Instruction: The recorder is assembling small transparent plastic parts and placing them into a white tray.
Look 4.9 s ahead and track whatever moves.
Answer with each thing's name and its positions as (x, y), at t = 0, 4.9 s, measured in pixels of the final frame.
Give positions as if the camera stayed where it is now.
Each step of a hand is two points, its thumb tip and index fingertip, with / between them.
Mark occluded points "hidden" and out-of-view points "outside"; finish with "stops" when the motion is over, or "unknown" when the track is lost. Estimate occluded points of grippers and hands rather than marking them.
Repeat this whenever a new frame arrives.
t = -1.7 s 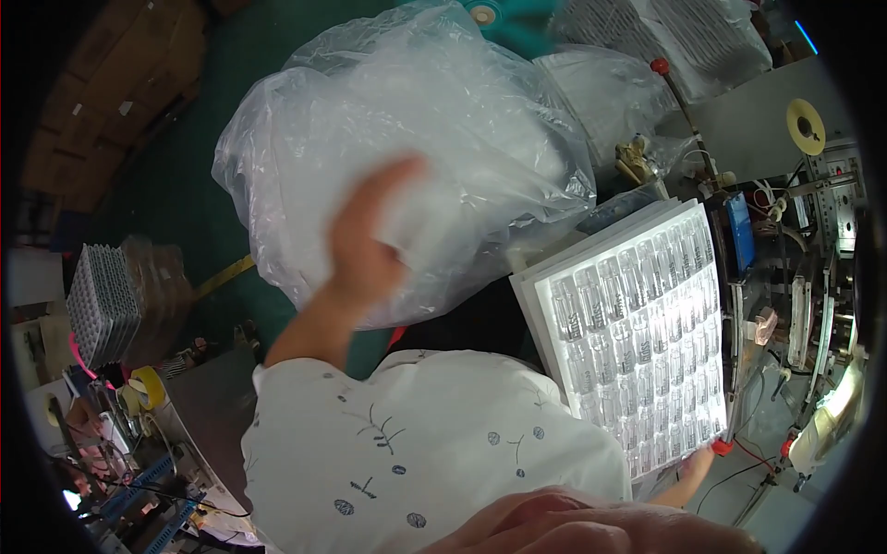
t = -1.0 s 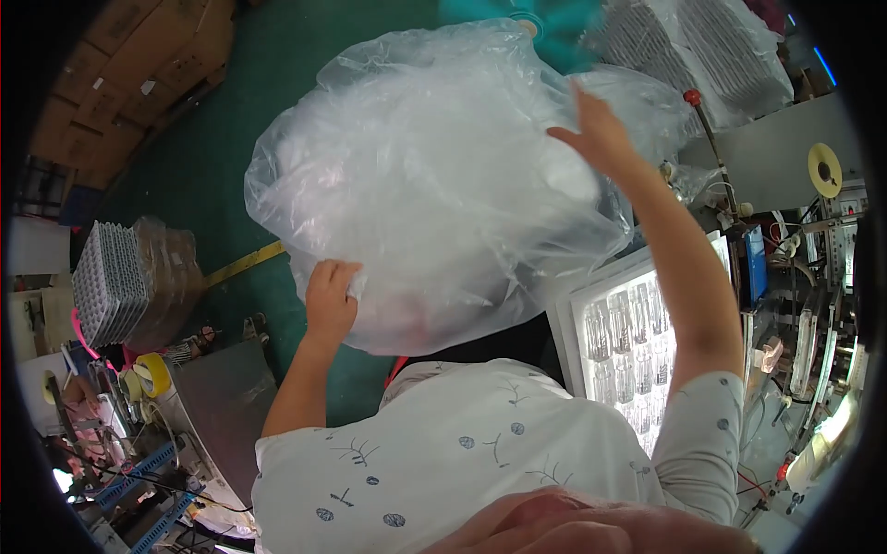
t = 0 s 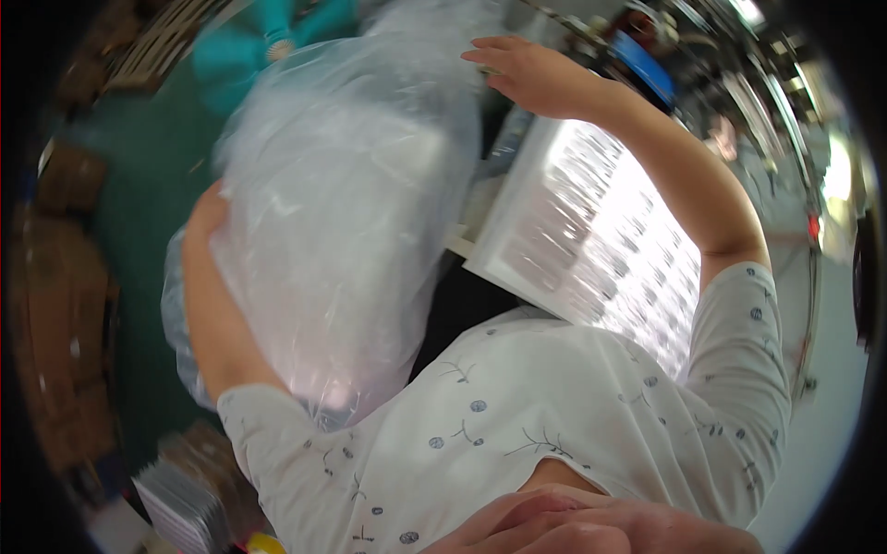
large clear plastic bag: (340, 222) (456, 143)
stack of white trays of printed tubes: (603, 235) (260, 259)
left hand: (220, 195)/(218, 179) (223, 399)/(236, 353)
right hand: (500, 79)/(475, 54) (432, 21)/(389, 64)

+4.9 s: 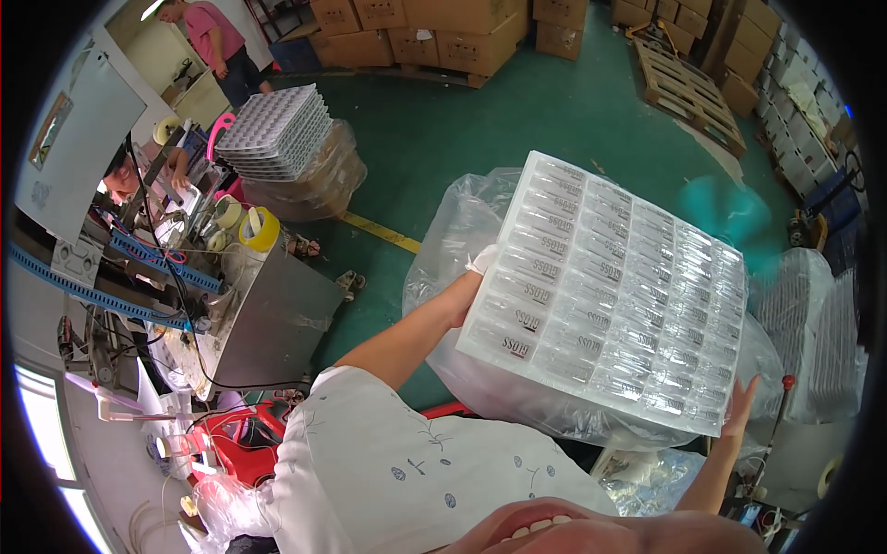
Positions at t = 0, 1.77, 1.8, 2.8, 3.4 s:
stack of white trays of printed tubes: (610, 294) (657, 372) stops
left hand: (505, 249)/(529, 265) (582, 508)/(617, 507) (581, 507)/(617, 506) outside outside
right hand: (756, 376)/(725, 359) outside outside outside outside

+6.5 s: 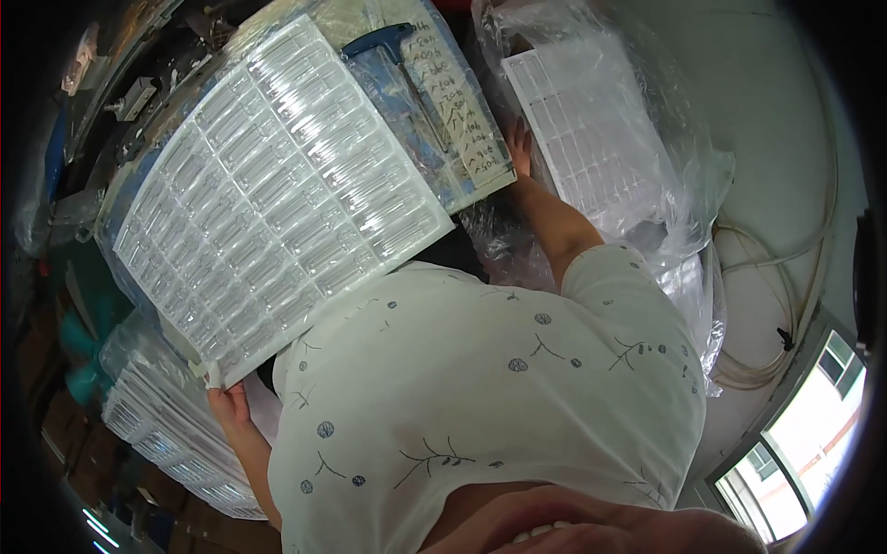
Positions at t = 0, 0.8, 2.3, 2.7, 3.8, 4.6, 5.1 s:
white tray of clear tubes: (277, 201) (276, 208) (278, 193) (260, 204) stops
clear plastic bag holding trays: (603, 152) (579, 113) (568, 135) stops
clear plastic tube: hidden hidden (371, 16) (264, 89) (238, 172) (237, 39) hidden
left hand: (212, 367)/(208, 352) (216, 371)/(211, 354) (229, 360)/(209, 345) (204, 216)/(176, 186) (186, 227)/(164, 183) (95, 99)/(86, 91) (135, 226)/(106, 197)
right hand: (496, 142)/(500, 121) (473, 150)/(474, 128) (344, 45)/(340, 35) (249, 124)/(231, 99) (243, 242)/(193, 195) (191, 101)/(185, 61) unknown

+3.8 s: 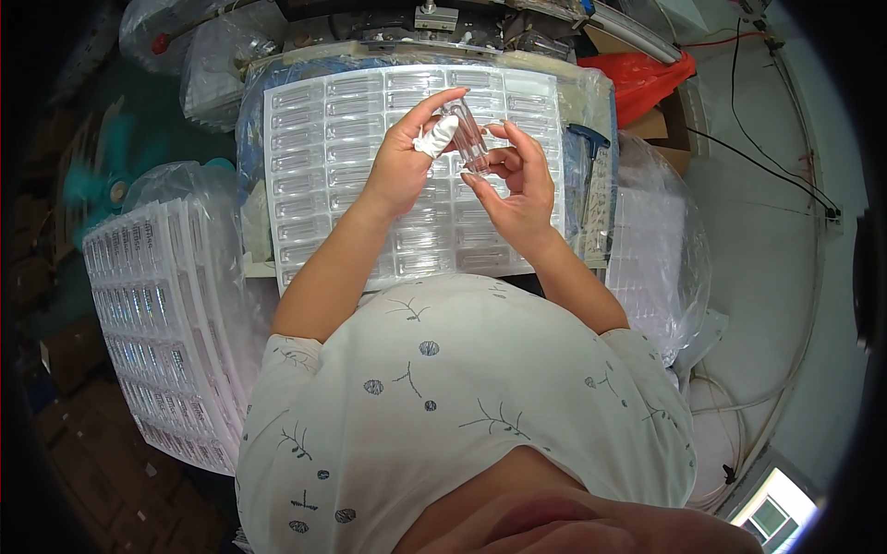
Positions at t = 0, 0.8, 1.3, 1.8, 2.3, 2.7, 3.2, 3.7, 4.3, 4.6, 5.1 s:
clear plastic tube: hidden outside (418, 45) (431, 98) (522, 83) (530, 84) stops
clear plastic tube: (467, 136) (540, 65) outside outside outside outside hidden hidden hidden hidden hidden
clear plastic tube: (529, 84) hidden hidden (532, 79) (603, 107) (588, 124) (489, 105) (494, 102) (499, 107) (503, 104) (499, 111)
left hand: (457, 132)/(465, 93) outside (381, 88)/(397, 44) (387, 133)/(398, 102) (480, 90)/(498, 76) (490, 85)/(507, 75) (475, 93)/(477, 64) (484, 97)/(483, 62) (489, 98)/(488, 69) (502, 103)/(501, 67) (489, 98)/(489, 72)
right hand: (468, 179)/(504, 123) (544, 81)/(560, 62) outside (539, 72)/(541, 65) (593, 118)/(599, 112) (577, 136)/(584, 128) (484, 137)/(506, 96) (488, 145)/(525, 97) (494, 149)/(531, 104) (499, 149)/(537, 105) (495, 146)/(524, 107)

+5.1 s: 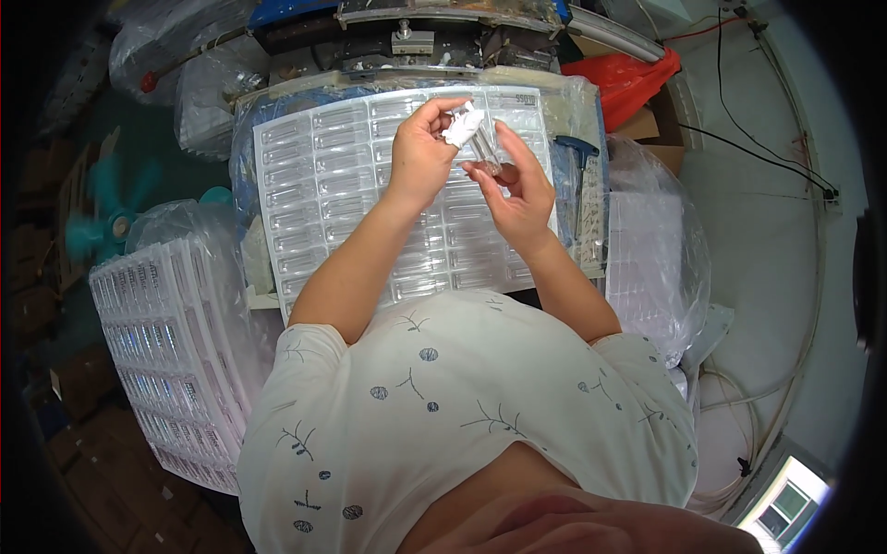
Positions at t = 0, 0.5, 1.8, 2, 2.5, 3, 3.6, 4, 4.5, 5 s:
clear plastic tube: (478, 140) (513, 21) hidden hidden hidden hidden hidden outside outside (463, 104)
clear plastic tube: hidden hidden (521, 122) (494, 119) (456, 126) (471, 125) (480, 126) (493, 121) outside hidden
left hand: (470, 124)/(468, 98) outside (457, 123)/(479, 107) (463, 139)/(476, 98) (458, 125)/(450, 83) (472, 126)/(466, 86) (476, 126)/(473, 90) (439, 69)/(435, 68) (396, 37)/(379, 2) (424, 124)/(439, 104)
right hand: (480, 173)/(505, 132) (507, 34)/(526, 15) (529, 150)/(525, 132) (502, 151)/(506, 124) (467, 168)/(487, 106) (474, 171)/(502, 110) (478, 168)/(508, 116) (500, 139)/(512, 115) outside (543, 36)/(560, 21)

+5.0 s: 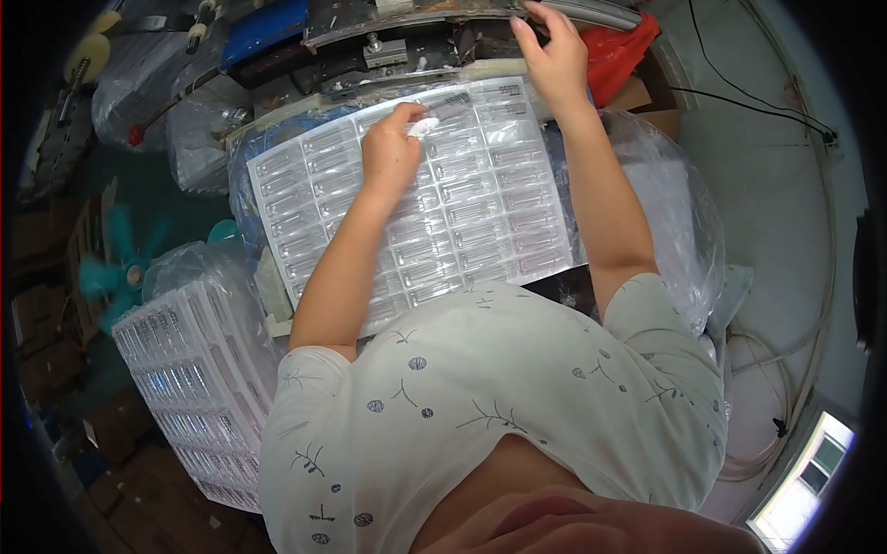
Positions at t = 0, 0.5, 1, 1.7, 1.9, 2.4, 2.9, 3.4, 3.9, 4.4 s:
clear plastic tube: (443, 107) (502, 113) stops
clear plastic tube: hidden hidden hidden hidden hidden hidden (366, 95) (501, 132) (506, 132) hidden
clear plastic tube: (509, 133) (511, 136) (477, 130) (454, 134) (459, 134) (476, 44) outside hidden hidden hidden
clear plastic tube: (516, 155) (516, 155) (516, 155) (516, 155) (516, 155) (516, 155) (516, 155) (516, 155) (525, 160) (475, 145)
left hand: (409, 133)/(421, 111) (474, 137)/(488, 130) (472, 134)/(474, 94) (451, 126)/(442, 87) (461, 130)/(455, 94) outside (354, 141)/(346, 112) (476, 160)/(490, 150) (464, 170)/(490, 142) (473, 151)/(461, 105)
right hand: (510, 24)/(524, 5) (526, 165)/(522, 146) (484, 158)/(487, 123) (462, 172)/(482, 114) (464, 172)/(484, 116) (478, 63)/(494, 37) outside (553, 107)/(555, 93) (534, 177)/(535, 154) (490, 183)/(501, 131)

